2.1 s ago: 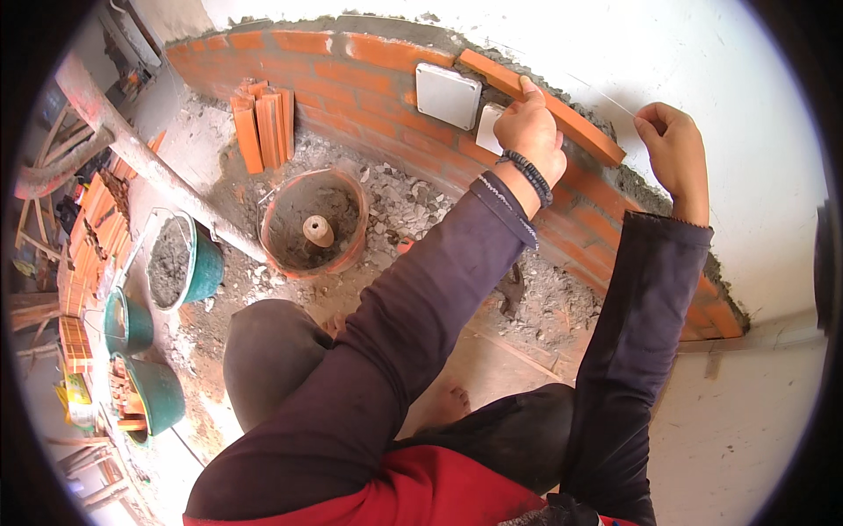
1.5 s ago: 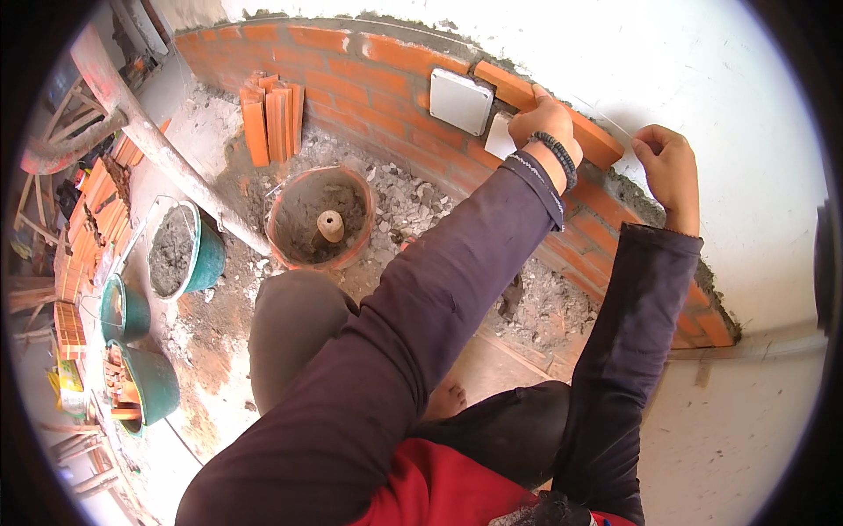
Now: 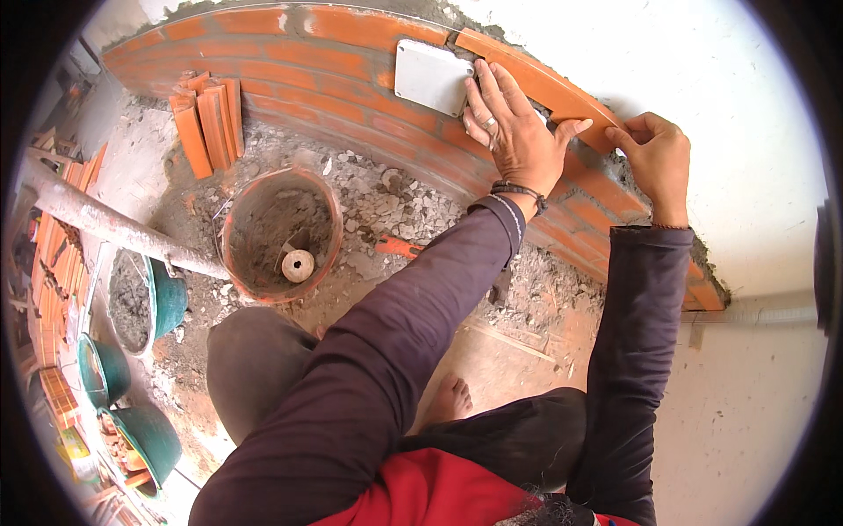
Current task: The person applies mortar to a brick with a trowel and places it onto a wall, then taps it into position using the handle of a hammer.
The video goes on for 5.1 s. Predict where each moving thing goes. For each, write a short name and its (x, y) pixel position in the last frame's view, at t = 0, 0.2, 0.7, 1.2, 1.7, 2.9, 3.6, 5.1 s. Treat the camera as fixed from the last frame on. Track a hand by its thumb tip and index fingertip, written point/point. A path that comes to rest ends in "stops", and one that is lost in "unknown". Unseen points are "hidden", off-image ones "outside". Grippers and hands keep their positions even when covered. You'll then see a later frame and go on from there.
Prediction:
claw hammer with orange and black handle: (416, 251) (416, 251) (416, 251) (416, 251) (416, 251) (443, 253) (593, 260) (566, 146)
left hand: (581, 123)/(490, 68) (582, 123)/(490, 63) (580, 131)/(493, 60) (577, 135)/(497, 55) (579, 135)/(494, 56) (524, 119)/(482, 97) (627, 138)/(641, 169) (606, 138)/(515, 73)
right hand: (613, 131)/(628, 131) (615, 131)/(629, 130) (616, 132)/(629, 126) (613, 130)/(623, 121) (631, 125)/(642, 114) (505, 318)/(512, 305) (745, 406)/(670, 345) (694, 318)/(767, 300)

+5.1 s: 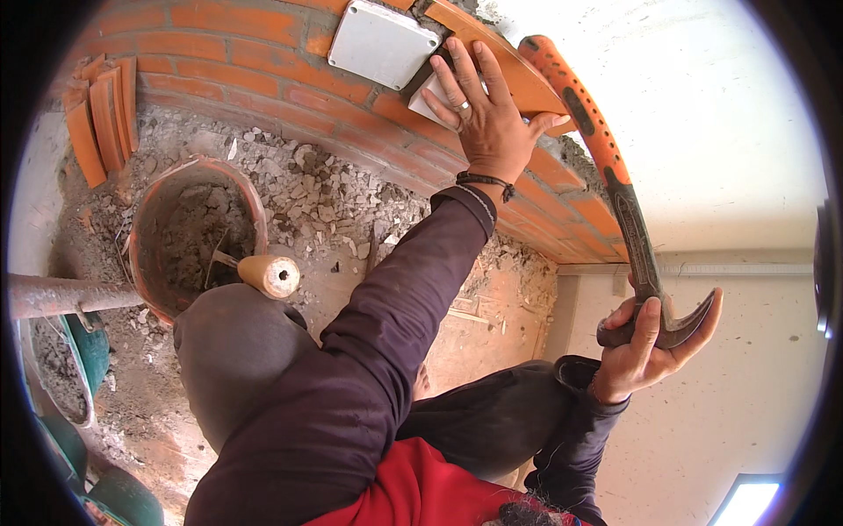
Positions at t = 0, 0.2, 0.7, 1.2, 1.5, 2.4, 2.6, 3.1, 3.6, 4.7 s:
claw hammer with orange and black handle: (619, 187) (621, 180) (666, 189) (630, 191) (641, 187) (634, 198) (636, 201) (664, 200) (639, 201) (640, 183)
right hand: (657, 299)/(714, 284) (664, 295)/(721, 285) (681, 309)/(727, 307) (665, 302)/(717, 291) (669, 300)/(720, 293) (662, 300)/(713, 290) (664, 304)/(714, 294) (681, 309)/(725, 305) (680, 305)/(722, 291) (691, 282)/(731, 264)

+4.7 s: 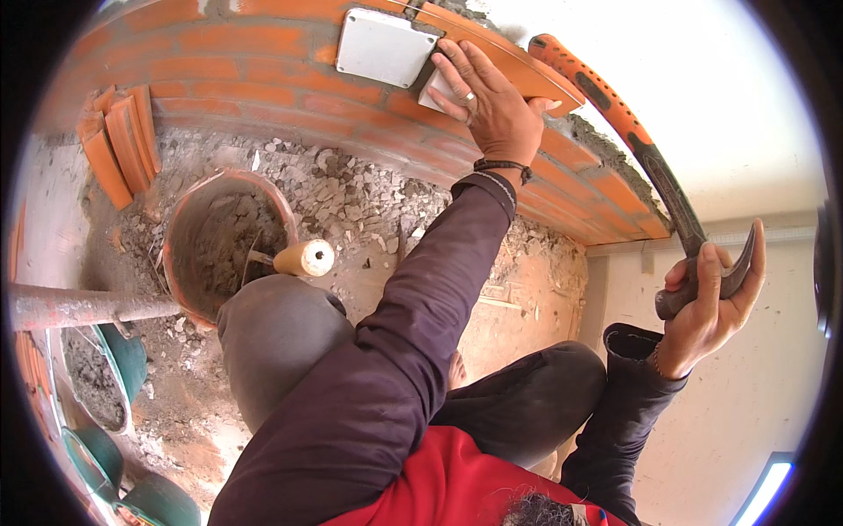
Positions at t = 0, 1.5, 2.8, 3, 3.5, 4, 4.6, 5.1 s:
claw hammer with orange and black handle: (641, 147) (656, 183) (652, 155) (654, 164) (655, 185) (662, 194) (649, 182) (643, 160)
left hand: (546, 98)/(461, 46) (543, 93)/(529, 63) (551, 104)/(494, 50) (551, 102)/(493, 49) (549, 103)/(494, 49) (546, 103)/(489, 49) (532, 100)/(481, 45) (527, 96)/(462, 44)
right hand: (708, 244)/(747, 224) (708, 273)/(743, 261) (706, 257)/(746, 241) (711, 264)/(748, 251) (706, 271)/(740, 257) (708, 279)/(740, 263) (702, 270)/(734, 255) (694, 263)/(733, 247)

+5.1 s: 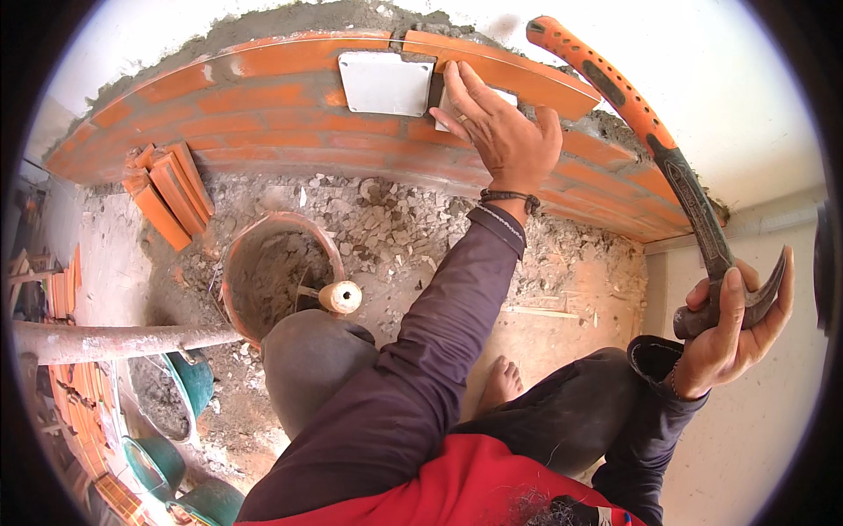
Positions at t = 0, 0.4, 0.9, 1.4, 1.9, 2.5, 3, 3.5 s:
claw hammer with orange and black handle: (665, 153) (640, 153) (595, 189) (579, 168) (580, 178) (611, 149) (612, 152) (574, 165)
left hand: (538, 102)/(456, 64) (533, 103)/(455, 65) (410, 93)/(390, 48) (395, 77)/(387, 19) (401, 70)/(392, 18) (401, 71)/(391, 17) (403, 73)/(393, 22) (396, 76)/(392, 20)
right hand: (731, 269)/(775, 242) (721, 265)/(770, 237) (662, 295)/(709, 275) (646, 268)/(684, 252) (651, 272)/(682, 261) (683, 261)/(711, 267) (679, 263)/(707, 267) (655, 265)/(683, 267)

